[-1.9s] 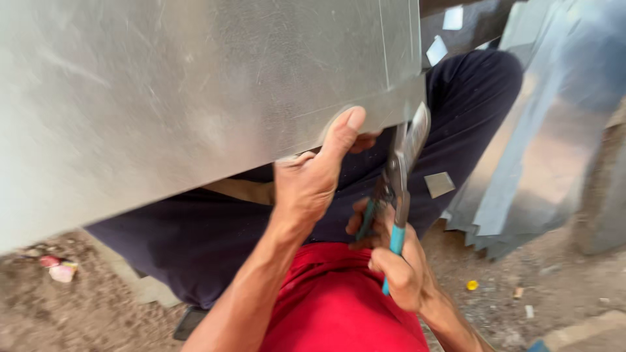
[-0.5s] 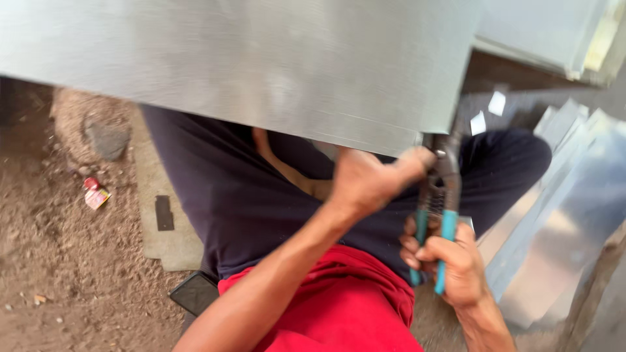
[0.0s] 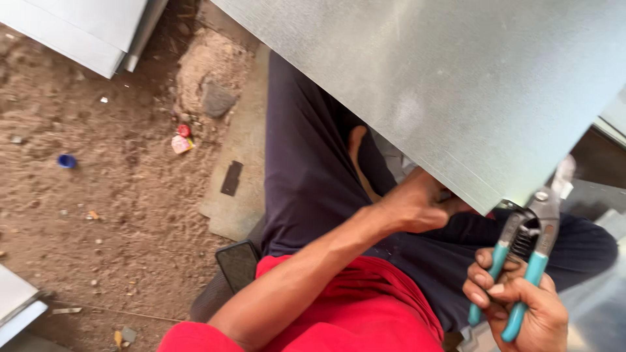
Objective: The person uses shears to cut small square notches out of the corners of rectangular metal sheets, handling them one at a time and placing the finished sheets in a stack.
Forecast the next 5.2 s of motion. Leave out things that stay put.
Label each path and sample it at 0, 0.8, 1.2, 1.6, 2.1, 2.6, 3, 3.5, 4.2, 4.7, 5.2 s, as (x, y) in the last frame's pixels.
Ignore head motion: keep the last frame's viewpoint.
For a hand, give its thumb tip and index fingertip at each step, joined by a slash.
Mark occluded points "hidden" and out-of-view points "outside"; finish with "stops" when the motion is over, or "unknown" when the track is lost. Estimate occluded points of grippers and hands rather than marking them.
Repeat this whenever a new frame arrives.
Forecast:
metal shears with teal handles: (528, 233) (257, 223) (264, 222) (309, 213) (456, 228) (413, 188) (420, 184) (436, 211) (489, 218) (485, 218) (476, 236)
beige-grey metal sheet: (460, 73) (112, 149) (100, 158) (151, 126) stops
stained silver metal sheet: (397, 21) (397, 21) (397, 21) (397, 21) (562, 48) (513, 52) (486, 52) (528, 67) (448, 77) (451, 63) (408, 61)
left hand: (466, 207)/(473, 195) (68, 240)/(36, 236) (89, 235)/(67, 226) (279, 25)/outside (394, 82)/(380, 71) (397, 117)/(402, 112) (395, 114)/(402, 105) (424, 48)/(410, 94) (516, 162)/(513, 156) (512, 142)/(499, 136) (337, 59)/(339, 61)
right hand: (504, 288)/(487, 259) (273, 277)/(265, 272) (280, 269)/(277, 267) (323, 268)/(311, 260) (423, 272)/(415, 260) (403, 253)/(385, 210) (410, 242)/(397, 218) (433, 258)/(426, 248) (462, 262)/(454, 226) (472, 258)/(469, 249) (451, 272)/(443, 269)

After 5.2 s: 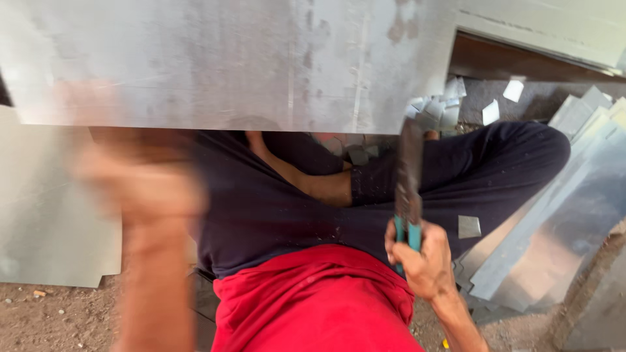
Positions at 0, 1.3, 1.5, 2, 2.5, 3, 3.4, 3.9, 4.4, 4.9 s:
metal shears with teal handles: (408, 194) (338, 169) (381, 199) (431, 185) (428, 182) (425, 186) (382, 198) (325, 174) (331, 165) (399, 202)
stained silver metal sheet: (235, 59) (322, 64) (325, 58) (355, 62) (357, 66) (278, 66) (253, 51) (260, 62) (257, 54) (262, 38)
left hand: (146, 94)/(161, 86) (244, 40)/(253, 87) (285, 82)/(302, 127) (437, 127)/(436, 120) (438, 126)/(434, 118) (417, 133)/(395, 108) (193, 131)/(190, 119) (252, 134)/(257, 124) (249, 118)/(256, 119) (334, 108)/(343, 128)
right hand: (394, 240)/(387, 238) (346, 229)/(346, 229) (397, 253)/(373, 231) (408, 242)/(397, 200) (402, 225)/(397, 222) (410, 242)/(405, 235) (377, 250)/(367, 244) (334, 247)/(310, 206) (334, 225)/(330, 224) (378, 265)/(361, 238)

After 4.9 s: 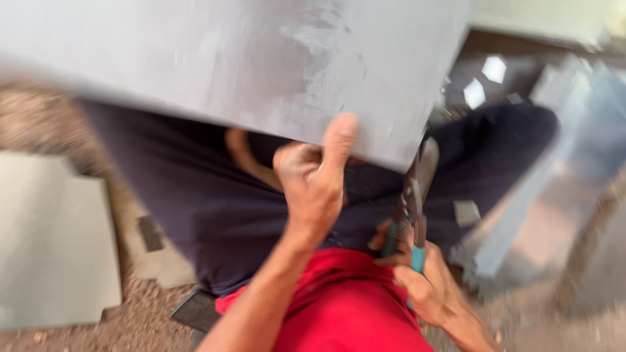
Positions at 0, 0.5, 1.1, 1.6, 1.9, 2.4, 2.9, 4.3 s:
metal shears with teal handles: (413, 207) (431, 199) (436, 194) (426, 223) (429, 225) (445, 290) (457, 296) (363, 189)
stained silver metal sheet: (264, 64) (343, 84) (315, 81) outside outside outside outside (353, 42)
left hand: (339, 121)/(349, 139) (434, 145)/(430, 133) (422, 119)/(413, 112) (432, 175)/(433, 186) (413, 188)/(419, 221) (429, 277)/(416, 295) (443, 288)/(436, 300) (297, 142)/(303, 133)
right hand: (396, 273)/(376, 246) (410, 260)/(394, 217) (448, 240)/(449, 234) (414, 260)/(430, 284) (448, 308)/(442, 310) (504, 317)/(487, 299) (491, 295)/(472, 274) (374, 266)/(347, 220)

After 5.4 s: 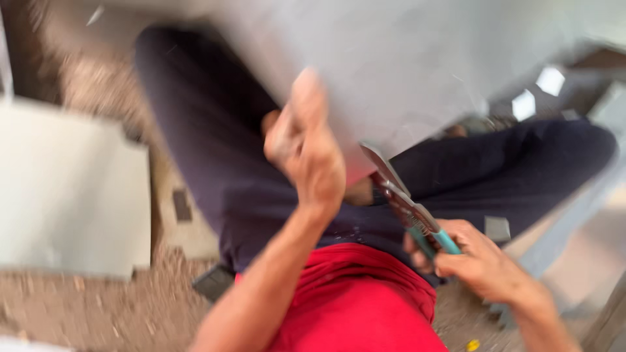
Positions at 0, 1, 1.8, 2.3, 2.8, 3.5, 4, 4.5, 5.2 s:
metal shears with teal handles: (406, 205) (459, 201) (371, 191) (183, 264) (318, 188) (354, 185) (356, 165) (379, 178) (436, 190)
stained silver metal sheet: (401, 64) (331, 91) (221, 78) outside (69, 201) stops
shiny scratched metal sheet: outside outside outside outside outside (413, 10) (409, 30) (421, 28) (288, 80)
left hand: (320, 85)/(338, 115) (470, 151)/(465, 145) (61, 168)/(74, 164) outside (186, 22)/outside (277, 131)/(287, 118) (275, 124)/(282, 106) (262, 30)/(288, 69) (440, 130)/(439, 122)
right hand: (426, 261)/(416, 244) (430, 250)/(421, 243) (386, 276)/(359, 253) (219, 307)/(216, 305) (326, 256)/(319, 244) (364, 265)/(335, 221) (362, 233)/(344, 203) (388, 233)/(382, 224) (414, 250)/(400, 207)

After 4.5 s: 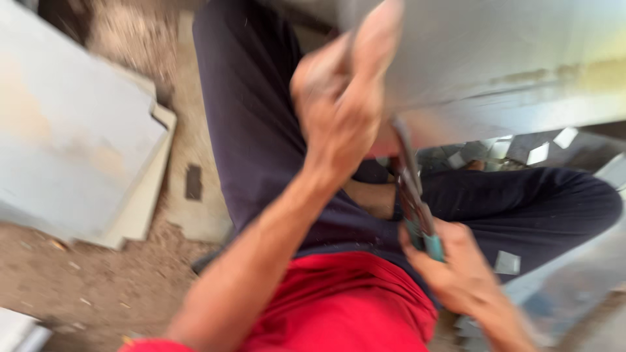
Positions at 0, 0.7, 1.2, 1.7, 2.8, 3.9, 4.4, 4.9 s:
metal shears with teal handles: (413, 198) (466, 221) (463, 213) (461, 222) (398, 187) (470, 211) (469, 212) (430, 209)
shiny scratched metal sheet: (494, 64) (390, 86) (381, 88) (339, 62) (465, 82) (402, 64) (410, 37) outside
left hand: (373, 33)/(377, 76) (495, 167)/(492, 158) (499, 160)/(491, 151) (321, 137)/(347, 117) (357, 133)/(359, 127) (506, 159)/(500, 150) (503, 150)/(495, 144) (224, 78)/(254, 65)
right hand: (413, 253)/(405, 243) (438, 275)/(428, 230) (432, 257)/(427, 252) (442, 271)/(437, 264) (389, 250)/(379, 242) (436, 268)/(427, 223) (455, 257)/(455, 247) (418, 252)/(412, 247)

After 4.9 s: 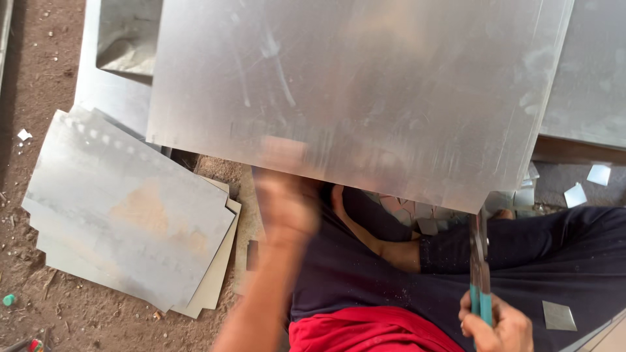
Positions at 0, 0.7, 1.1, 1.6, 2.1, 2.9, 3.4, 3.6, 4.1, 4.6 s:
metal shears with teal handles: (479, 269) (397, 235) (394, 221) (397, 221) (474, 265) (494, 254) (470, 264) (449, 262) (409, 222) (417, 224)
shiny scratched metal sheet: (352, 88) (409, 112) (392, 125) (394, 130) (353, 128) (400, 135) (351, 134) (429, 135) (420, 137) (426, 143)
left hand: (281, 163)/(300, 154) (337, 182)/(343, 175) (342, 180)/(346, 173) (338, 153)/(342, 168) (443, 185)/(445, 186) (485, 186)/(481, 183) (288, 180)/(299, 164) (313, 175)/(320, 166) (361, 179)/(364, 174) (362, 145)/(362, 167)
right hand: (473, 316)/(466, 311) (400, 301)/(378, 264) (395, 285)/(379, 249) (395, 275)/(394, 275) (455, 326)/(439, 283) (479, 307)/(476, 301) (465, 310)/(460, 310) (443, 313)/(436, 305) (409, 293)/(394, 251) (418, 283)/(416, 285)

